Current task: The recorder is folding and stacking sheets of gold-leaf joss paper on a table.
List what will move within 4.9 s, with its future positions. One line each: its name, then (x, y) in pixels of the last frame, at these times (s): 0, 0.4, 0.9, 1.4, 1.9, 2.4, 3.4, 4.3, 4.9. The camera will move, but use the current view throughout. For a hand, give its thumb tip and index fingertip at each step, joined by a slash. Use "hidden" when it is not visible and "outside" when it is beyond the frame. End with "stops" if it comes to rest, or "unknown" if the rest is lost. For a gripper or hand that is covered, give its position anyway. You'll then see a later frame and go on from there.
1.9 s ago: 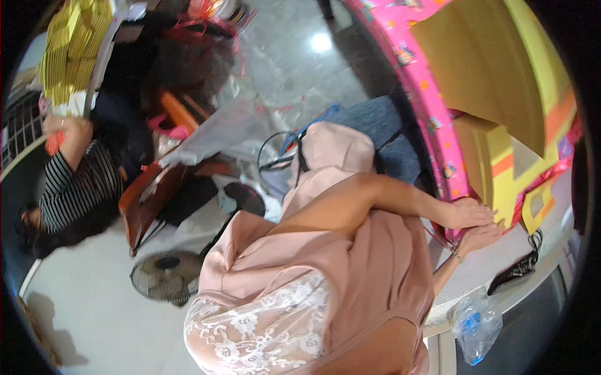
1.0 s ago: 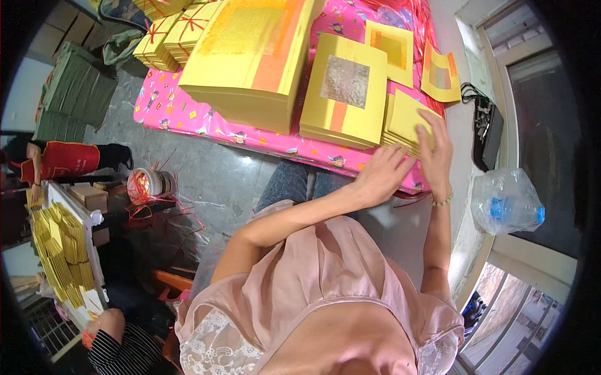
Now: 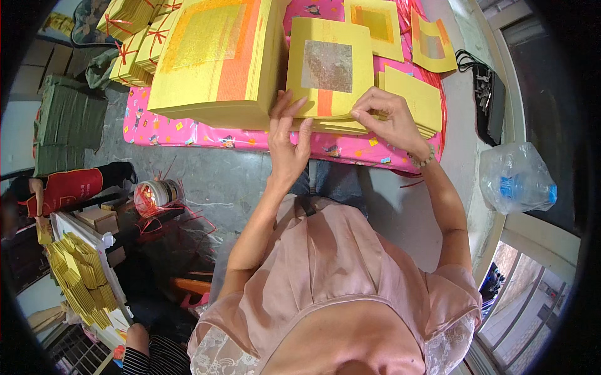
yellow joss paper sheets with silver foil: (328, 68) (328, 67) (329, 69) (330, 67) (330, 66) (331, 48) (334, 42) stops
left hand: (309, 119)/(302, 100) (309, 118)/(306, 102) (309, 116)/(305, 99) (310, 114)/(306, 100) (310, 109)/(306, 103) (343, 117)/(342, 80) (342, 76)/(330, 41) (344, 77)/(334, 47) (344, 75)/(335, 48)
right hand: (357, 114)/(358, 115) (356, 112)/(358, 115) (354, 113)/(357, 116) (355, 112)/(357, 115) (351, 119)/(353, 112) (356, 42)/(359, 47) (327, 19)/(325, 22) stops

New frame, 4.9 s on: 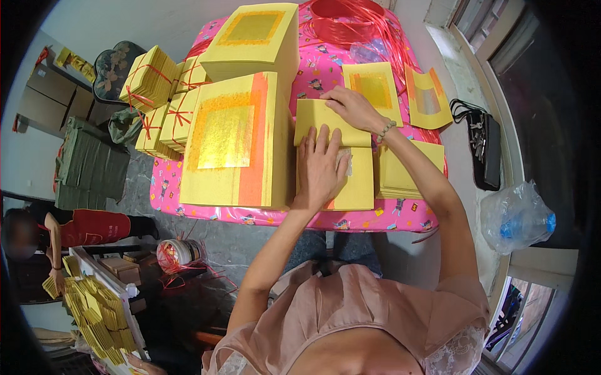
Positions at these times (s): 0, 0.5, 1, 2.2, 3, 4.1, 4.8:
yellow joss paper sheets with silver foil: (332, 122) (339, 125) (342, 130) (391, 164) (431, 190) (414, 186) (414, 186)
left hand: (346, 156)/(336, 130) (338, 154)/(334, 132) (334, 160)/(325, 132) (333, 147)/(327, 131) (393, 177)/(384, 139) (394, 204)/(409, 180) (400, 222)/(411, 190)
right hand: (328, 103)/(326, 99) (349, 167)/(346, 137) (347, 171)/(340, 141) (393, 149)/(395, 130) (425, 167)/(434, 153) (417, 171)/(428, 150) (414, 170)/(418, 150)

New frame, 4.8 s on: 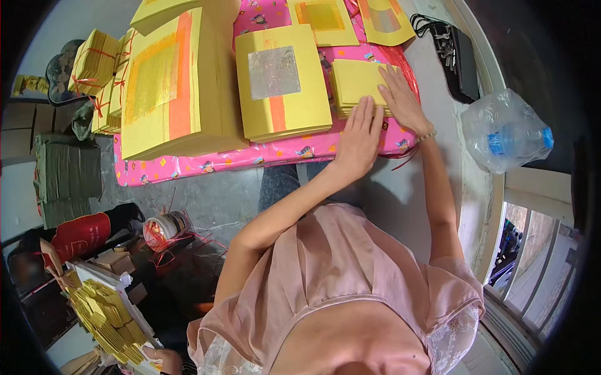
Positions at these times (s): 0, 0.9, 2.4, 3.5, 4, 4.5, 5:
yellow joss paper sheets with silver foil: (277, 77) (277, 77) (278, 75) (274, 66) (280, 43) (281, 47) (283, 49)
left hand: (373, 145)/(379, 107) (282, 132)/(278, 110) (275, 124)/(278, 112) (280, 112)/(284, 82) (302, 80)/(292, 46) (300, 78)/(292, 48) unknown
right hand: (380, 88)/(382, 68) (327, 125)/(322, 104) (323, 109)/(327, 110) (301, 61)/(303, 56) (290, 22)/(293, 19) (272, 31)/(276, 30) (273, 32)/(277, 32)

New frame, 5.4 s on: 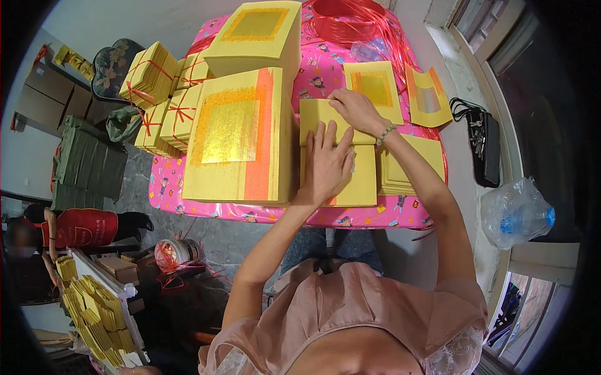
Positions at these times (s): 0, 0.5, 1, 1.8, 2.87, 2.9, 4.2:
yellow joss paper sheets with silver foil: (336, 119) (334, 116) (336, 119) (338, 124) (409, 148) (410, 148) (412, 163)
left hand: (352, 153)/(350, 128) (347, 155)/(346, 131) (338, 157)/(330, 128) (329, 146)/(316, 139) (379, 156)/(371, 137) (382, 154)/(373, 135) (402, 163)/(410, 133)
right hand: (331, 102)/(333, 101) (352, 162)/(355, 129) (349, 170)/(355, 132) (358, 145)/(360, 133) (432, 155)/(433, 146) (434, 153)/(434, 144) (404, 164)/(413, 147)

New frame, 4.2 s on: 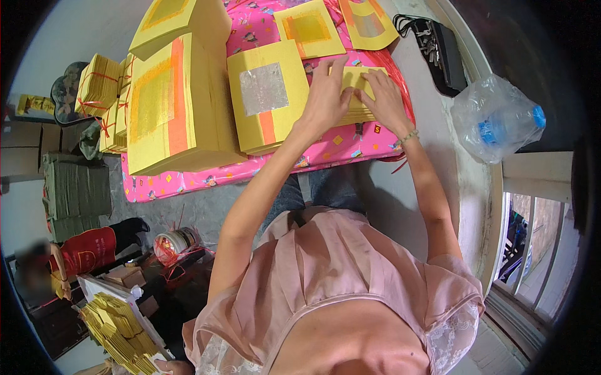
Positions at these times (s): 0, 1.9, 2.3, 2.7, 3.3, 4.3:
left hand: (348, 88)/(346, 55) (267, 137)/(266, 124) (262, 134)/(263, 120) (261, 135)/(262, 121) (264, 136)/(264, 121) (270, 135)/(264, 123)
right hand: (357, 92)/(364, 73) outside (317, 139)/(318, 115) (319, 132)/(321, 114) (308, 117)/(317, 109) (309, 124)/(316, 114)

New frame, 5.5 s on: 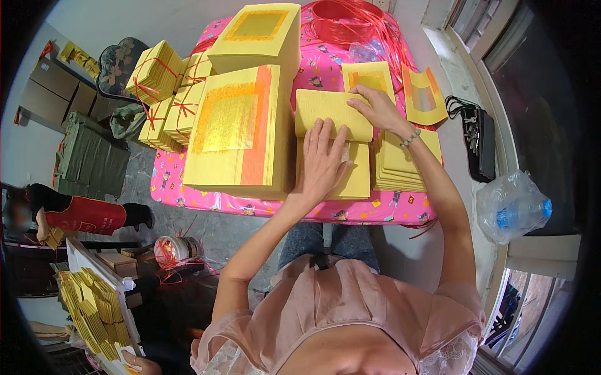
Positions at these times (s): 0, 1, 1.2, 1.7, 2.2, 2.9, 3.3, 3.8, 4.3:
yellow joss paper sheets with silver foil: (333, 112) (331, 118) (331, 118) (329, 116) (333, 114) (330, 116) (329, 116) (354, 142) (405, 138)
left hand: (346, 160)/(346, 128) (353, 154)/(344, 124) (352, 154)/(345, 126) (350, 153)/(345, 128) (343, 156)/(340, 127) (325, 150)/(317, 123) (318, 137)/(311, 134) (330, 161)/(324, 144) (388, 145)/(381, 128)
right hand: (349, 102)/(352, 95) (328, 104)/(330, 99) (328, 105)/(331, 99) (348, 133)/(346, 112) (345, 169)/(349, 132) (345, 150)/(343, 128) (348, 141)/(349, 129) (392, 156)/(409, 132) (431, 148)/(434, 141)

